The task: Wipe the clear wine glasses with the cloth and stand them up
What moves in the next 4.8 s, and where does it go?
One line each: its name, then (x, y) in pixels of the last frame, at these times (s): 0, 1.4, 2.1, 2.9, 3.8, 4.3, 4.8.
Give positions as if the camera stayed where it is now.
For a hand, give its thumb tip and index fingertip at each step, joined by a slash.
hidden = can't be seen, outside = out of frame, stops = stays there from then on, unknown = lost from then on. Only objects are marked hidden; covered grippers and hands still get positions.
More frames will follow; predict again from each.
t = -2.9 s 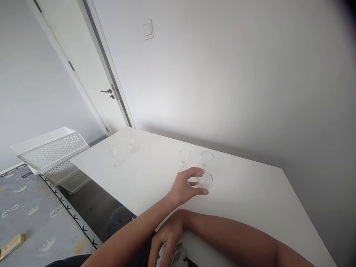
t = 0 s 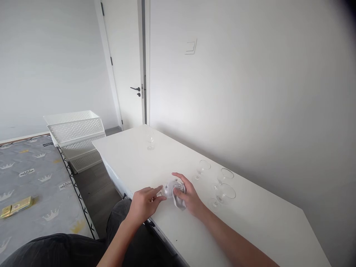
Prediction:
grey cloth: (178, 193) (170, 194) (172, 187) (166, 209) (176, 204) (166, 222) (190, 257)
clear wine glass: (170, 191) (171, 199) (171, 186) (158, 194) (157, 211) (148, 178) (199, 184)
left hand: (163, 194)/(163, 187) (163, 208)/(158, 219) (172, 192)/(171, 201) (162, 192)/(158, 180) (167, 224)/(158, 198) (158, 184)/(149, 167) (205, 192)/(201, 177)
right hand: (173, 190)/(172, 175) (173, 200)/(167, 192) (183, 180)/(172, 187) (162, 204)/(166, 204) (170, 189)/(171, 199) (168, 208)/(163, 214) (198, 262)/(186, 266)

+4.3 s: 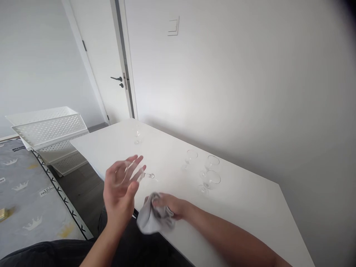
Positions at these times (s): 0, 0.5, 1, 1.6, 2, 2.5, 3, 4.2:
grey cloth: (154, 216) (178, 245) (158, 191) (148, 196) (139, 208) (140, 198) (146, 200) (153, 182)
clear wine glass: (129, 176) (187, 174) stops
clear wine glass: (137, 136) (137, 136) (137, 136) (137, 136) (137, 136) (137, 136) (134, 136) (151, 184)
left hand: (140, 181)/(130, 164) (192, 181)/(189, 167) (153, 174)/(158, 179) (138, 178)/(145, 183) (138, 174)/(128, 182) (144, 160)/(139, 166) (140, 137)/(132, 136) (134, 196)/(146, 186)
right hand: (155, 202)/(151, 208) (184, 249)/(174, 254) (169, 176)/(157, 183) (161, 178)/(156, 179) (156, 188)/(152, 192) (154, 196)/(149, 189) (159, 181)/(154, 179) (152, 194)/(160, 166)

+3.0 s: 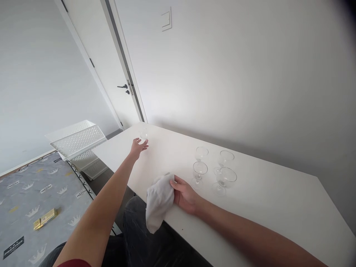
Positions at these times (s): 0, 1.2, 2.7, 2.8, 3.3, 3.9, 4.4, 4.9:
grey cloth: (159, 200) (164, 183) (166, 179) (166, 180) (174, 191) (172, 192) (175, 201) (170, 193)
clear wine glass: (144, 139) (162, 184) (157, 179) (159, 182) (168, 188) (170, 186) (171, 192) (172, 189)
left hand: (149, 139)/(142, 138) (149, 196)/(158, 186) (148, 188)/(149, 188) (153, 191)/(156, 191) (161, 196)/(163, 199) (165, 199)/(170, 203) (163, 202)/(164, 210) (170, 201)/(169, 198)
right hand: (170, 181)/(165, 179) (164, 195)/(170, 165) (171, 184)/(176, 189) (173, 183)/(175, 186) (168, 186)/(171, 179) (171, 189)/(170, 181) (170, 188)/(169, 191) (167, 199)/(170, 184)

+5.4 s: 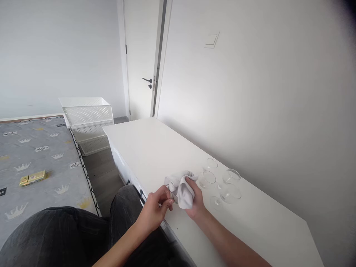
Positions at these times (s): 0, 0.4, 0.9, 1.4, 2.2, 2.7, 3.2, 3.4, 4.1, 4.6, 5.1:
grey cloth: (182, 191) (176, 193) (172, 191) (167, 202) (167, 219) (173, 221) (181, 196) (183, 189) (182, 190) (174, 198) (166, 216)
clear wine glass: (178, 187) (178, 188) (177, 182) (167, 186) (165, 190) (169, 201) (175, 190) (179, 189) (176, 190) (175, 186) (160, 204)
left hand: (173, 199)/(168, 203) (177, 201)/(174, 194) (170, 202)/(169, 191) (159, 185)/(159, 173) (164, 195)/(166, 177) (170, 209)/(176, 190) (171, 195)/(169, 181) (182, 210)/(177, 194) (174, 198)/(173, 194) (168, 204)/(162, 179) (167, 199)/(166, 191)
right hand: (185, 177)/(183, 181) (178, 191)/(174, 183) (171, 189)/(167, 188) (172, 192)/(163, 195) (167, 204)/(163, 208) (174, 208)/(164, 198) unknown

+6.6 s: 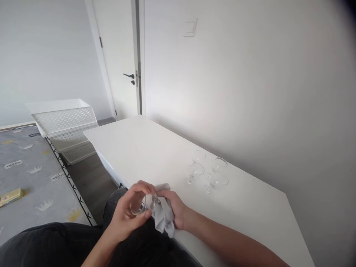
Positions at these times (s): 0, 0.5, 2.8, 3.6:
grey cloth: (162, 212) (161, 200) hidden (152, 244)
clear wine glass: (142, 203) (131, 174) (216, 154) (216, 154)
left hand: (151, 209)/(150, 195) (140, 174)/(129, 166) (168, 155)/(163, 160) (164, 161)/(160, 172)
right hand: (158, 190)/(158, 197) (166, 184)/(157, 197) unknown

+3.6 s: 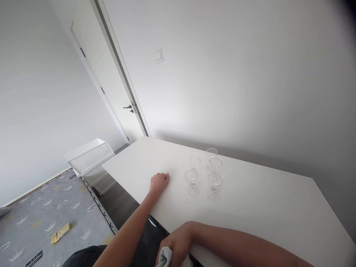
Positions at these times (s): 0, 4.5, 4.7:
left hand: (167, 174)/(166, 185) (220, 198)/(229, 187) (213, 197)/(221, 185)

